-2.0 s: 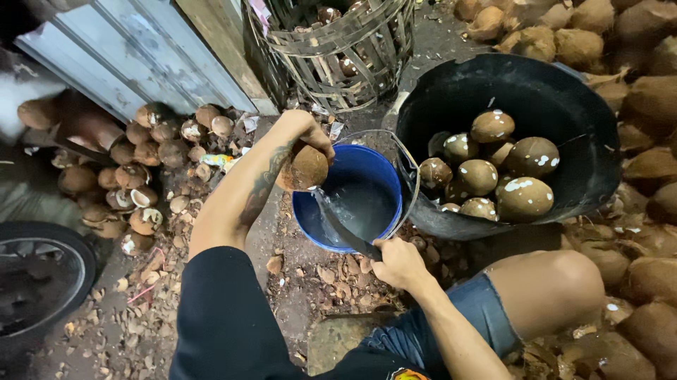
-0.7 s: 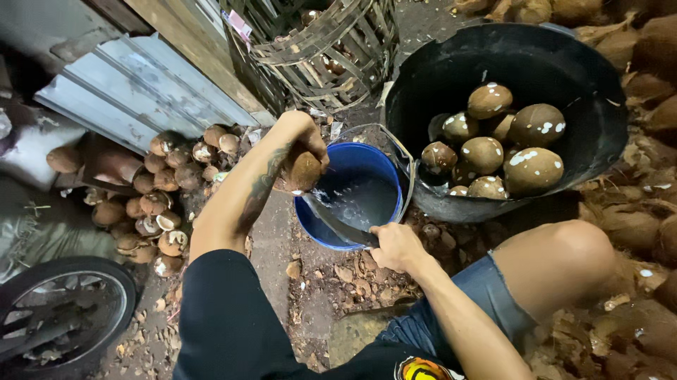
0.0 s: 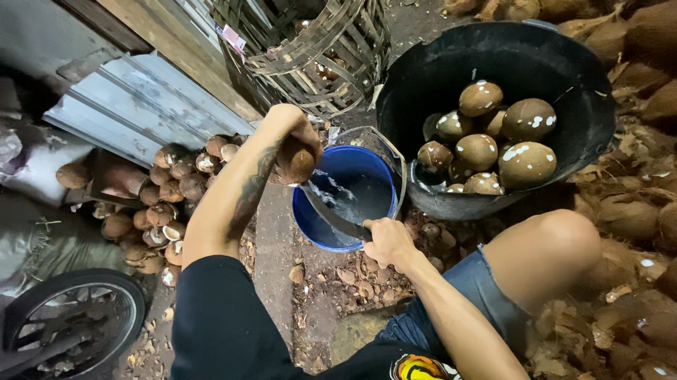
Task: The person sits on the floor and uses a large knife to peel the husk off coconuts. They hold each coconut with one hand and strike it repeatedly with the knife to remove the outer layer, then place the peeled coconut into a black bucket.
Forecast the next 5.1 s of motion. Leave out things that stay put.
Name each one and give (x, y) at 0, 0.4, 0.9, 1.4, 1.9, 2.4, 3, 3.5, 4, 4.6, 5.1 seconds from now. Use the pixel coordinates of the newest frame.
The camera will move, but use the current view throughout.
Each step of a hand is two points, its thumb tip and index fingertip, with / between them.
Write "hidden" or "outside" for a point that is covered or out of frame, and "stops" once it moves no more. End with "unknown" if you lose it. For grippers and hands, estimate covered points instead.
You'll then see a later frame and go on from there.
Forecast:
brown coconut: (295, 163) (299, 163) (300, 160) (295, 173) (406, 90) outside (650, 362) (646, 362) (631, 355) (647, 354) (641, 354)
large curved knife: (334, 217) (336, 215) (336, 215) (382, 192) (547, 207) outside outside outside outside outside outside
left hand: (325, 189)/(303, 172) (332, 177)/(303, 157) (325, 180)/(300, 160) (291, 141)/(303, 152) (379, 54)/(410, 58) outside (667, 338)/(662, 360) (663, 339)/(660, 352) (654, 334)/(649, 355) (657, 315)/(668, 341) (657, 321)/(665, 338)
right hand: (367, 248)/(369, 241) (367, 245)/(368, 237) (367, 244)/(366, 235) (381, 236)/(388, 242) (479, 269)/(481, 281) outside outside outside outside outside outside

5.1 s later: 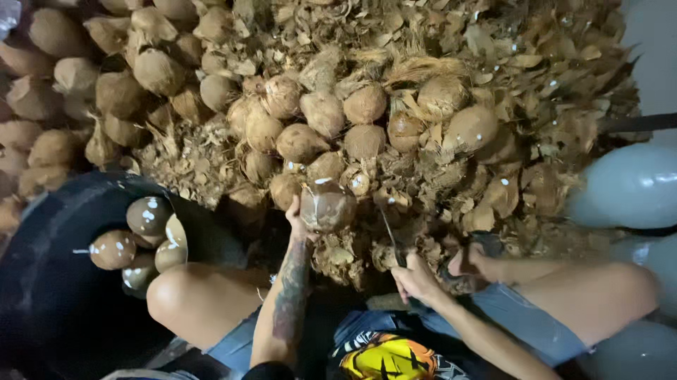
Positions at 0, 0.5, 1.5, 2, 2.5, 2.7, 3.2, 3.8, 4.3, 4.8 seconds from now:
brown coconut: (327, 205) (336, 208) (346, 224) (336, 210) (339, 215) (343, 216) (335, 211) (329, 205) (328, 220) (327, 214)
large curved knife: (391, 236) (389, 246) (399, 235) (429, 267) (480, 321) (388, 251) (363, 229) (417, 232) (497, 238) (363, 240)
left hand: (302, 192)/(319, 187) (308, 186)/(326, 187) (335, 200)/(347, 205) (317, 198)/(331, 194) (326, 193)/(336, 197) (330, 201)/(335, 196) (322, 202)/(325, 194) (307, 192)/(320, 191) (302, 206)/(325, 204) (306, 197)/(323, 198)
right hand: (396, 277)/(402, 292) (390, 281)/(400, 301) (404, 266)/(409, 275) (405, 291)/(401, 290) (388, 274)/(398, 286) (383, 273)/(394, 297) (376, 278)/(383, 280) (376, 290)/(376, 283) (402, 278)/(408, 288) (370, 279)/(377, 284)

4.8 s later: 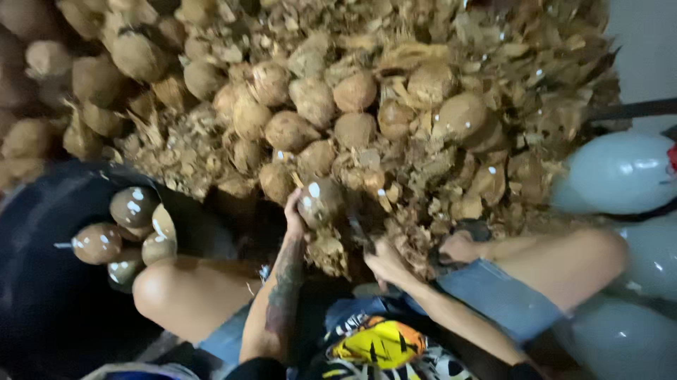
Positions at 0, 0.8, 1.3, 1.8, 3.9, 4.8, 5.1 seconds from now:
brown coconut: (320, 203) (322, 199) (323, 197) (323, 196) (319, 198) (320, 185) (310, 180)
large curved knife: (358, 227) (392, 204) (383, 222) (391, 247) (436, 287) (352, 222) (378, 212)
left hand: (299, 187)/(316, 187) (295, 186)/(317, 186) (295, 187)/(312, 185) (296, 184)/(313, 179) (296, 188)/(316, 186) (291, 179)/(317, 171) (281, 185)/(310, 167)
right hand: (366, 264)/(373, 269) (382, 252)/(390, 275) (383, 265)/(393, 280) (380, 269)/(379, 254) (372, 262)/(377, 265) (363, 273)/(369, 273) (352, 285)/(359, 281)

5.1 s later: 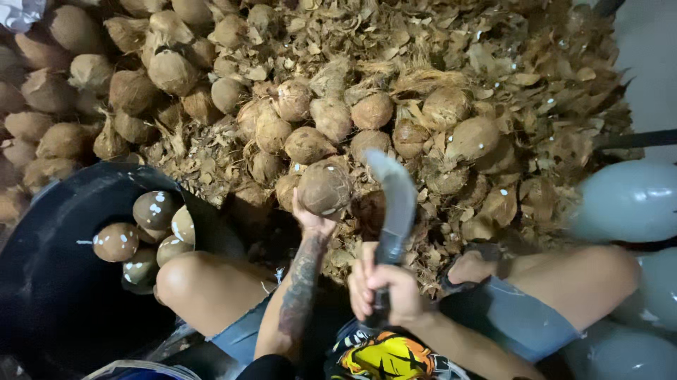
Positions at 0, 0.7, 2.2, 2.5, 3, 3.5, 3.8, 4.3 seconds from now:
brown coconut: (325, 189) (330, 206) (338, 205) (337, 211) (335, 208) (339, 212) stops
large curved knife: (395, 216) (408, 220) (371, 221) (463, 220) (365, 231) (373, 230) (382, 229) (395, 235)
left hand: (297, 191)/(325, 177) (306, 194)/(326, 189) (324, 204)/(339, 186) (312, 199)/(326, 198) (312, 199)/(331, 197) (325, 202)/(335, 192) (324, 194)/(337, 189) (329, 199)/(342, 187)
right hand: (366, 284)/(373, 281) (395, 266)/(403, 288) (384, 282)/(389, 285) (403, 279)/(411, 279) (378, 281)/(389, 283) (387, 275)/(394, 275) (389, 272)/(394, 267) (393, 271)/(404, 280)

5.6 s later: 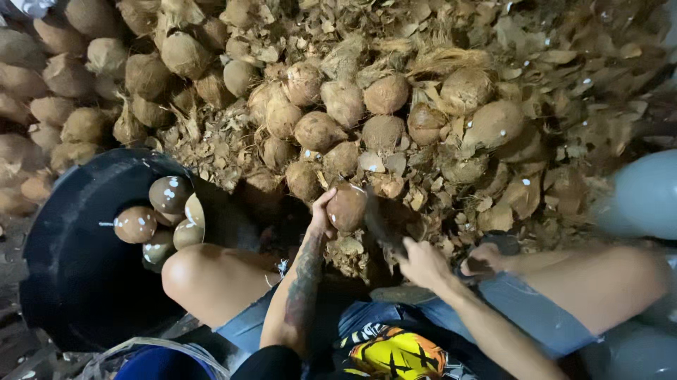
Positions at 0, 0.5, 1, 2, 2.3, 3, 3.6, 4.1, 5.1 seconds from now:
brown coconut: (347, 207) (347, 184) (350, 209) (340, 217) (327, 204) (309, 188) (229, 175) (79, 243) (108, 294)
large curved knife: (382, 227) (399, 230) (383, 228) (415, 149) (407, 104) (405, 122) (405, 122) hidden hidden
left hand: (335, 191)/(350, 192) (326, 169)/(349, 167) (333, 188)/(356, 192) (326, 194)/(345, 198) (315, 186)/(333, 188) (288, 176)/(314, 178) (212, 158)/(244, 151) (71, 256)/(109, 254) (108, 302)/(123, 298)
right hand: (396, 266)/(403, 254) (389, 271)/(407, 267) (394, 267)/(403, 259) (402, 188)/(412, 183) (395, 140)/(417, 122) (354, 158)/(359, 139) (244, 188)/(255, 144) (137, 248)/(112, 199) (164, 278)/(124, 291)

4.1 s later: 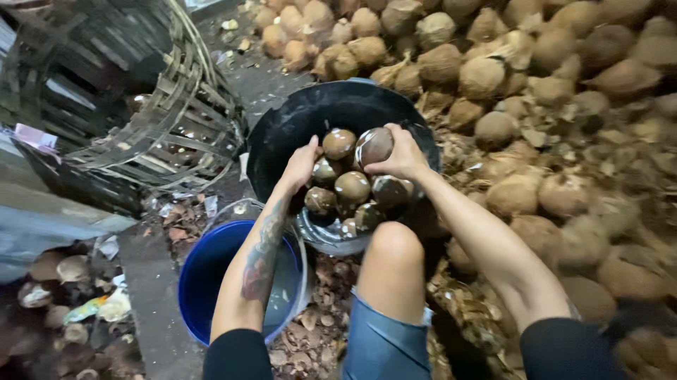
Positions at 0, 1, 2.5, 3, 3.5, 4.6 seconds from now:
brown coconut: (376, 150) (301, 171) (377, 217) (377, 217) hidden hidden
large curved knife: hidden hidden (618, 322) outside outside outside
left hand: (328, 135)/(331, 152) (290, 172)/(293, 178) (445, 128)/(439, 130) (557, 182)/(557, 179) (527, 270)/(536, 262) outside/(528, 377)
right hand: (363, 175)/(383, 129) (316, 192)/(290, 171) (593, 364)/(596, 366) outside outside outside

